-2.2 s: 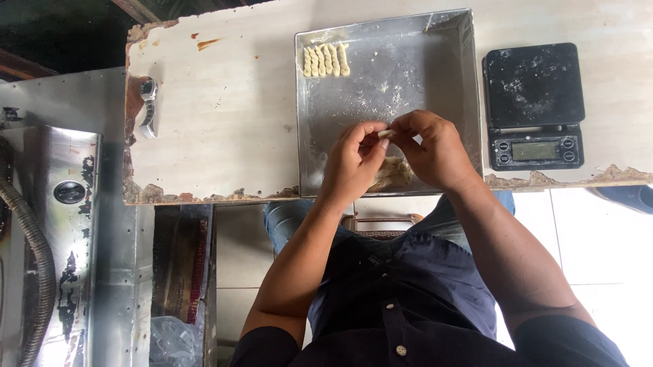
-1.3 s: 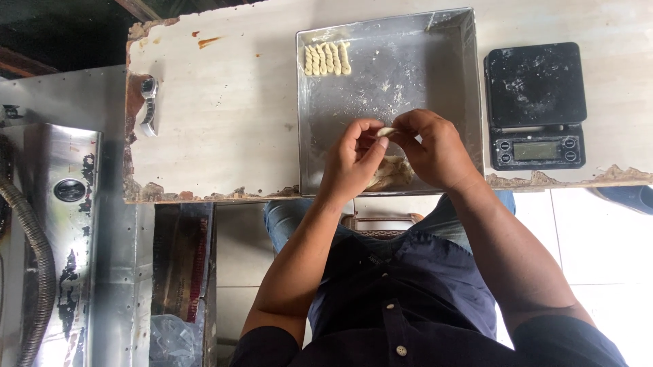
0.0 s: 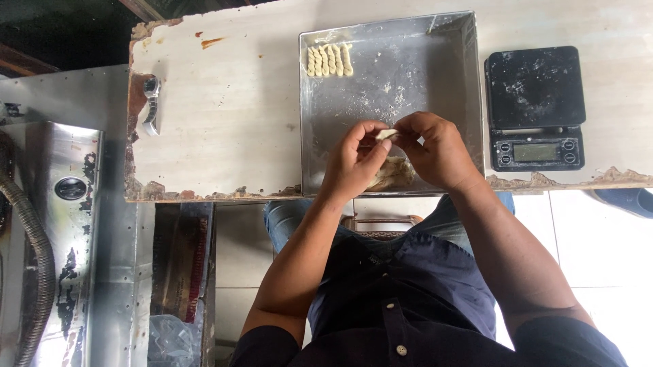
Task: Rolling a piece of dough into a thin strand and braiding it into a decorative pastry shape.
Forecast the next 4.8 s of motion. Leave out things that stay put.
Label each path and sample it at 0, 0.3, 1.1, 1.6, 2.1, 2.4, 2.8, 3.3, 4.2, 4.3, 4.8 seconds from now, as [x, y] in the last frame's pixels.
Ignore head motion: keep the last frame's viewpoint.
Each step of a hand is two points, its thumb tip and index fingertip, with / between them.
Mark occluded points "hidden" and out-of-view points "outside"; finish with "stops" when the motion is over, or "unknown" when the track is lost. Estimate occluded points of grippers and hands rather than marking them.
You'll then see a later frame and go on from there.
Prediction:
left hand: [388, 141]/[388, 130] [382, 139]/[381, 129] [385, 141]/[388, 133] [385, 139]/[384, 122] [384, 140]/[384, 126] [382, 138]/[383, 134] [382, 141]/[382, 121] [378, 141]/[386, 133] [389, 143]/[385, 123] [387, 141]/[383, 118] [386, 142]/[385, 124]
right hand: [394, 135]/[396, 131] [389, 135]/[392, 127] [390, 132]/[395, 131] [394, 136]/[398, 108] [393, 139]/[398, 111] [396, 133]/[398, 104] [393, 136]/[393, 121] [401, 138]/[396, 129] stops

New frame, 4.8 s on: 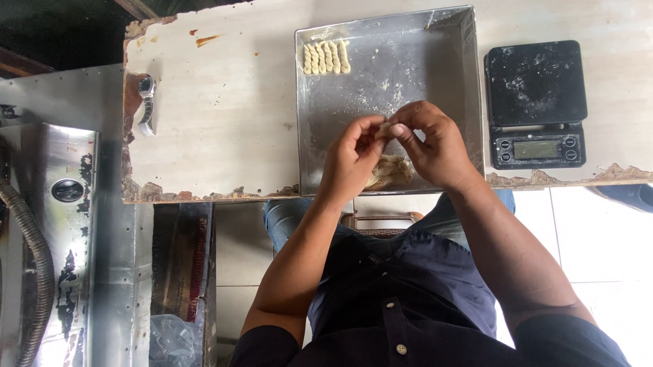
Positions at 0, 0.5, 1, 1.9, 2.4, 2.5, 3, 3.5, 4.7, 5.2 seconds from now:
right hand: [386, 128]/[392, 128] [385, 131]/[388, 125] [386, 133]/[391, 131] [390, 134]/[394, 132] [390, 135]/[394, 134] [387, 133]/[392, 130] [390, 136]/[396, 101] [381, 139]/[385, 124] [392, 127]/[396, 130] [389, 135]/[390, 114]

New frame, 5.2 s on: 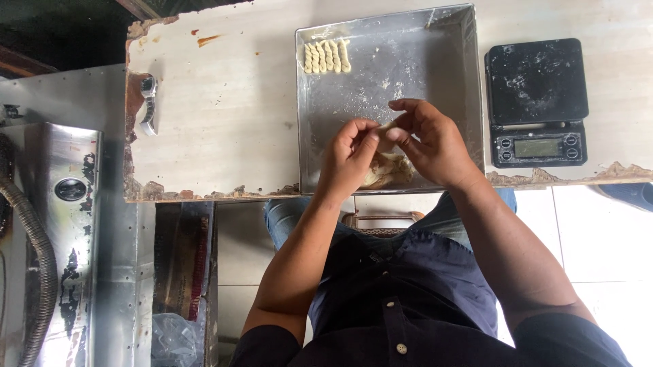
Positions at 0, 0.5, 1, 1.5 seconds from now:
right hand: [390, 133]/[391, 113] [389, 133]/[387, 120] [402, 136]/[396, 131] [391, 137]/[390, 127]

